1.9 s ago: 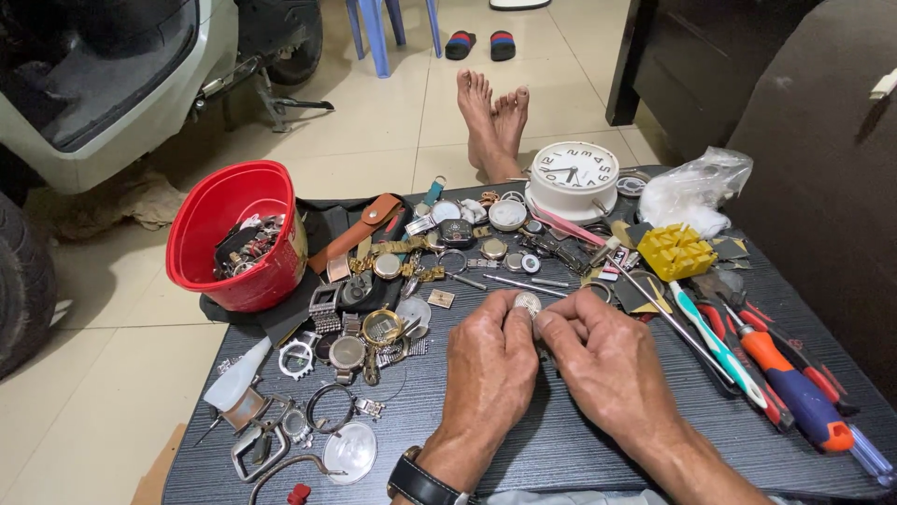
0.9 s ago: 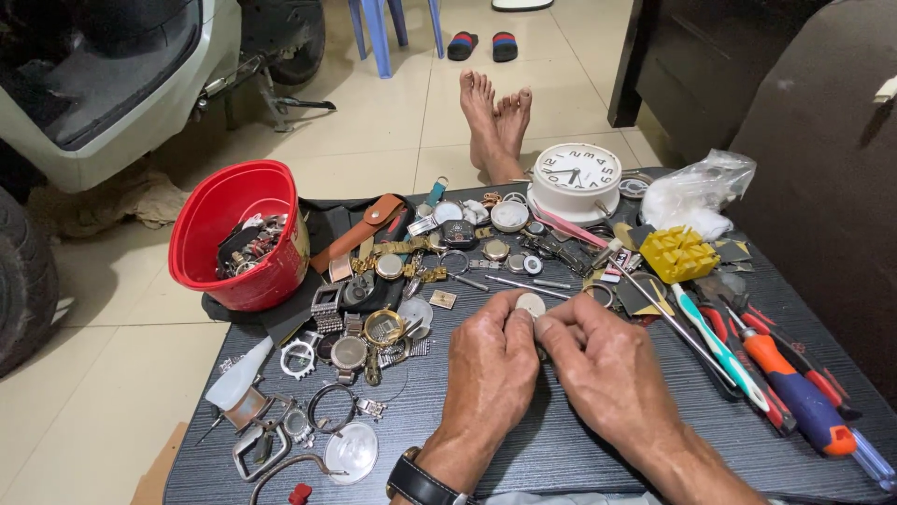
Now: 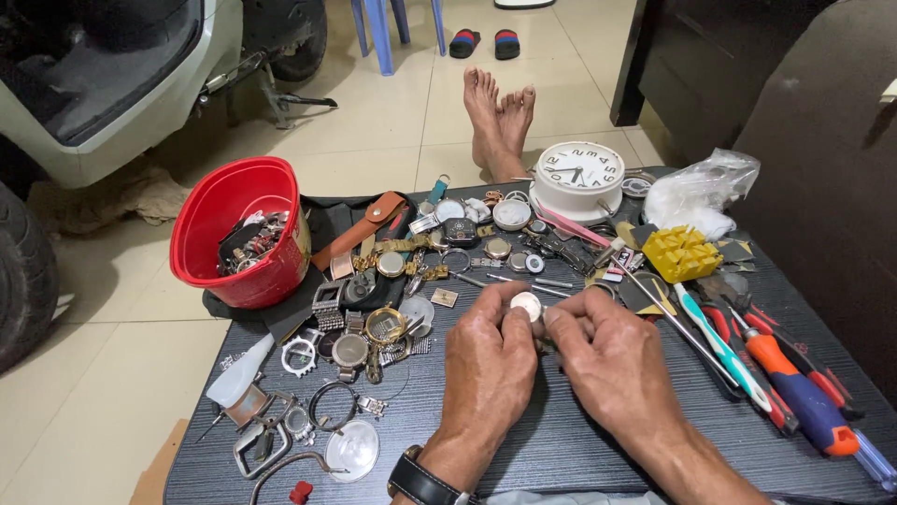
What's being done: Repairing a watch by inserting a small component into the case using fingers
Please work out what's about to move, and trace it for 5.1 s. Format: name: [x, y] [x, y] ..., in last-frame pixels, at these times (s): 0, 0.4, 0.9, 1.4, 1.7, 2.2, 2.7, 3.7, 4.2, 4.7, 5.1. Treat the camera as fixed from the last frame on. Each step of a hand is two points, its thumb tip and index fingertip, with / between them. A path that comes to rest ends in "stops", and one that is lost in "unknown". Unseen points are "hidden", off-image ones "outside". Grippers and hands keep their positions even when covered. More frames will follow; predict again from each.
left hand: [519, 317]/[530, 291] [517, 305]/[519, 294] [515, 301]/[520, 295] [504, 305]/[522, 292] [508, 304]/[526, 297] [512, 306]/[522, 298] [513, 306]/[523, 297] [517, 307]/[518, 297] [515, 308]/[521, 288] [509, 301]/[510, 296] [511, 299]/[513, 295]

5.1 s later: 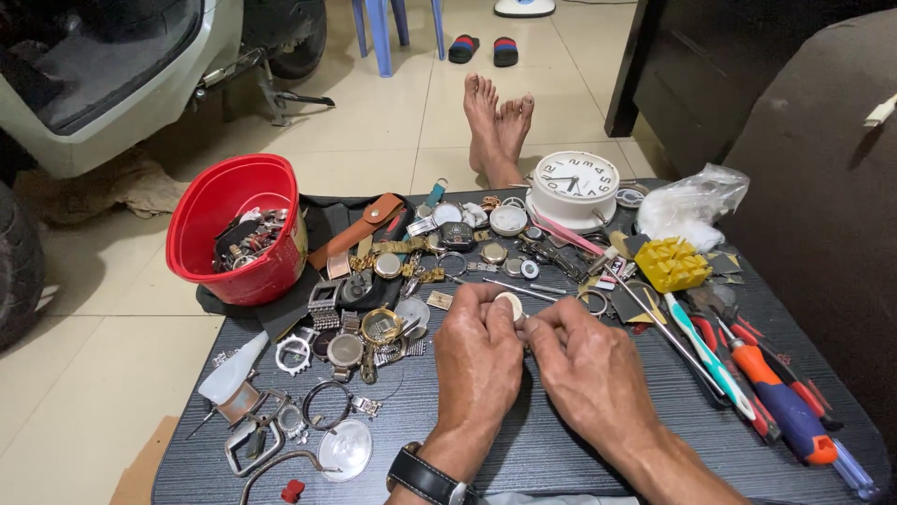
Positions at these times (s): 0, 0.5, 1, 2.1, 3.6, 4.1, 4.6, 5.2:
left hand: [505, 306]/[507, 301] [506, 307]/[511, 302] [505, 307]/[508, 301] [505, 307]/[507, 304] [509, 317]/[517, 297] [514, 319]/[515, 300] [516, 320]/[516, 305] [513, 328]/[517, 298]

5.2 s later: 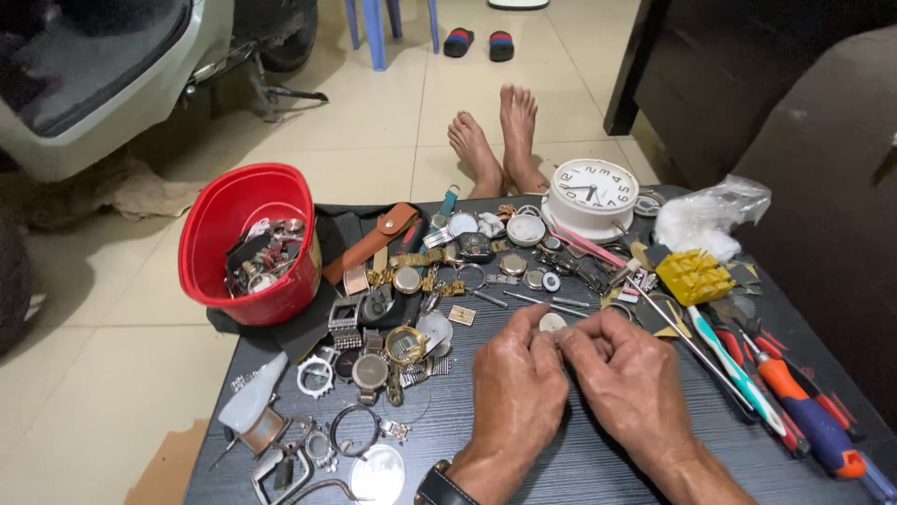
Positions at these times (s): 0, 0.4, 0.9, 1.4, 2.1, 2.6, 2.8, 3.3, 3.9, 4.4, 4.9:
left hand: [542, 341]/[545, 310] [547, 342]/[556, 312] [542, 341]/[551, 314] [535, 322]/[545, 330] [527, 326]/[539, 301] [532, 328]/[535, 319] [527, 324]/[534, 302] [546, 331]/[549, 336] [531, 324]/[536, 313] stops

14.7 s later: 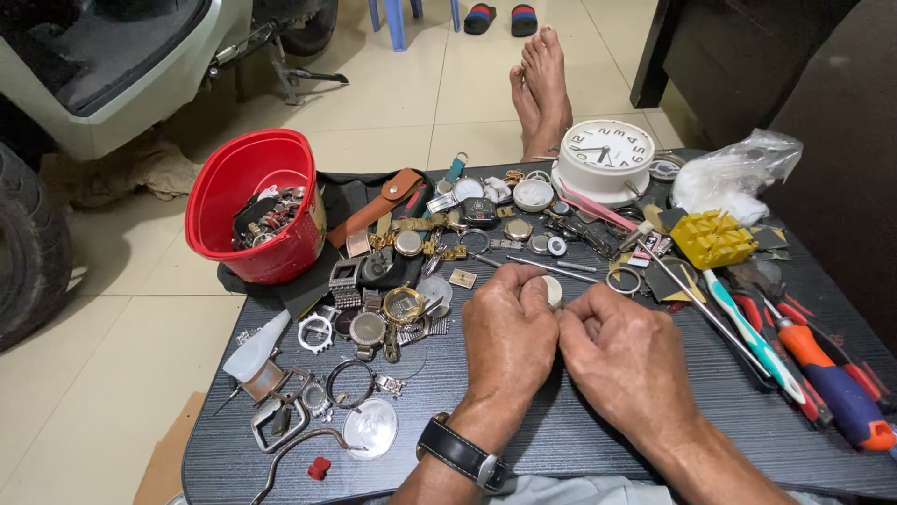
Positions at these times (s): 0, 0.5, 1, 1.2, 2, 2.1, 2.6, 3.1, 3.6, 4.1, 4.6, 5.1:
right hand: [570, 323]/[574, 337] [567, 314]/[572, 330] [582, 294]/[583, 293] [575, 294]/[580, 289] [575, 312]/[576, 324] [574, 308]/[576, 324] [576, 309]/[577, 324] [576, 303]/[578, 316] [569, 312]/[574, 329] stops

